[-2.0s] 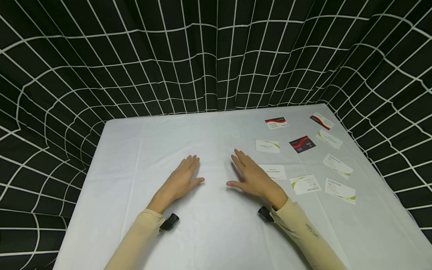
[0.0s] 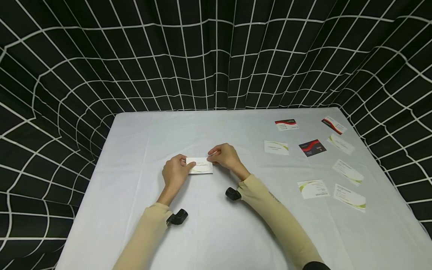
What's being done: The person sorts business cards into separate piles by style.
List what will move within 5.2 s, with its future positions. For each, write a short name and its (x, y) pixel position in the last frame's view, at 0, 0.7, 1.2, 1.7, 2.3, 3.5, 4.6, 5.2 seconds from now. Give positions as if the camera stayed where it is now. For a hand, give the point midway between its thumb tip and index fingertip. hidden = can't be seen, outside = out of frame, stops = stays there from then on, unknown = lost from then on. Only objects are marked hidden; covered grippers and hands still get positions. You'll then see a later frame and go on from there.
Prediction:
white business card with gold swoosh: (277, 148) (277, 148) (277, 148) (281, 147) (283, 148) (244, 153) (200, 165) (201, 166)
left hand: (195, 162) (200, 166) (237, 163) (279, 147) (281, 147) (243, 147) (197, 161) (198, 163)
right hand: (212, 157) (214, 160) (280, 144) (287, 150) (289, 149) (257, 157) (215, 168) (216, 168)

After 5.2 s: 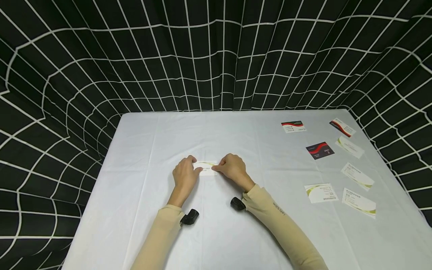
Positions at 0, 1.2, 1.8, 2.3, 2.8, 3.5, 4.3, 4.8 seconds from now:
white business card with gold swoosh: (321, 194) (321, 194) (322, 192) (321, 193) (315, 190) (283, 176) (224, 167) (206, 168)
left hand: (203, 165) (267, 175) (314, 196) (314, 195) (307, 188) (278, 170) (219, 163) (204, 162)
right hand: (221, 170) (288, 173) (328, 190) (331, 188) (329, 185) (298, 173) (238, 164) (222, 165)

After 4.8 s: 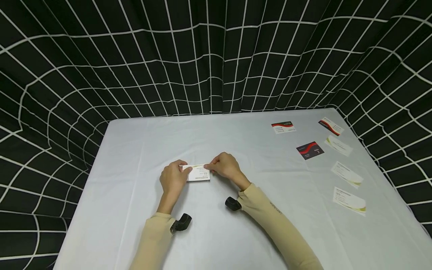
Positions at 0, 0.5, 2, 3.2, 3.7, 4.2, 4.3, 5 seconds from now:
white business card with gold swoosh: (350, 201) (350, 201) (350, 201) hidden (346, 202) (345, 202) (341, 199) (292, 178)
left hand: (194, 166) (191, 167) (191, 169) (311, 180) (341, 197) (342, 201) (337, 196) (291, 175)
right hand: (213, 169) (211, 170) (212, 169) (340, 182) (356, 201) (352, 199) (347, 196) (304, 175)

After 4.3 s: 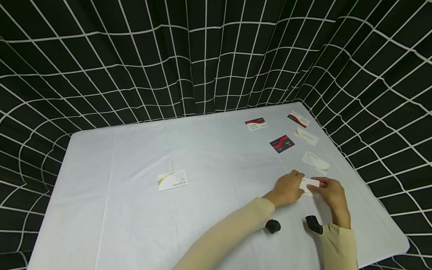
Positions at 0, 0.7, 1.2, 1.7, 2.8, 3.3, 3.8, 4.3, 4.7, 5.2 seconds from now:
white business card with gold swoosh: (311, 187) (266, 173) (225, 168) (197, 168) (172, 178) stops
white business card with gold swoosh: (316, 163) (316, 163) (316, 163) (316, 163) (316, 163) (316, 163) (316, 163) (313, 163) (295, 172) (268, 171)
left hand: (307, 184) (265, 170) (226, 163) (196, 163) (168, 173) (170, 172) (214, 165) (268, 173) (285, 171) (265, 167)
right hand: (316, 184) (277, 168) (238, 162) (210, 163) (183, 170) (186, 172) (260, 154) (314, 161) (296, 166) (272, 169)

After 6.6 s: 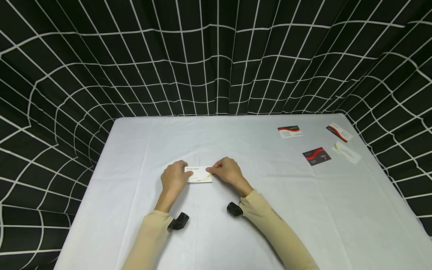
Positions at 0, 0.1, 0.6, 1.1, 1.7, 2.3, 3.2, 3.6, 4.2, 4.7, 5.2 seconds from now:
white business card with gold swoosh: (346, 152) (346, 152) (346, 152) (346, 152) (346, 152) (345, 151) (338, 169) (302, 189) (253, 180) (209, 174) (201, 173)
left hand: (193, 170) (193, 170) (194, 170) (195, 173) (216, 169) (281, 193) (302, 189) (298, 182) (255, 174) (212, 168) (201, 169)
right hand: (214, 172) (214, 172) (215, 172) (216, 172) (259, 156) (352, 152) (347, 171) (310, 186) (270, 177) (224, 171) (216, 171)

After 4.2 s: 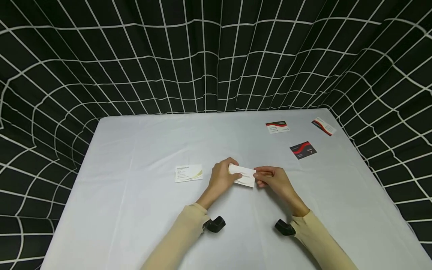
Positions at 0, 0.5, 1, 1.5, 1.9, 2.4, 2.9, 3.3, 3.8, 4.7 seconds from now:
white business card with gold swoosh: (242, 175) (198, 172) (190, 171) stops
black business card with red wave: (303, 150) (303, 150) (303, 150) (303, 150) (303, 150) (303, 150) (292, 154) (265, 165) (245, 169) (243, 171)
left hand: (245, 170) (201, 166) (190, 166) (188, 168) (203, 165) (252, 175) (266, 174) (256, 162) (244, 164) (241, 164)
right hand: (259, 172) (213, 168) (206, 168) (205, 168) (211, 165) (290, 145) (306, 154) (279, 162) (260, 167) (269, 142)

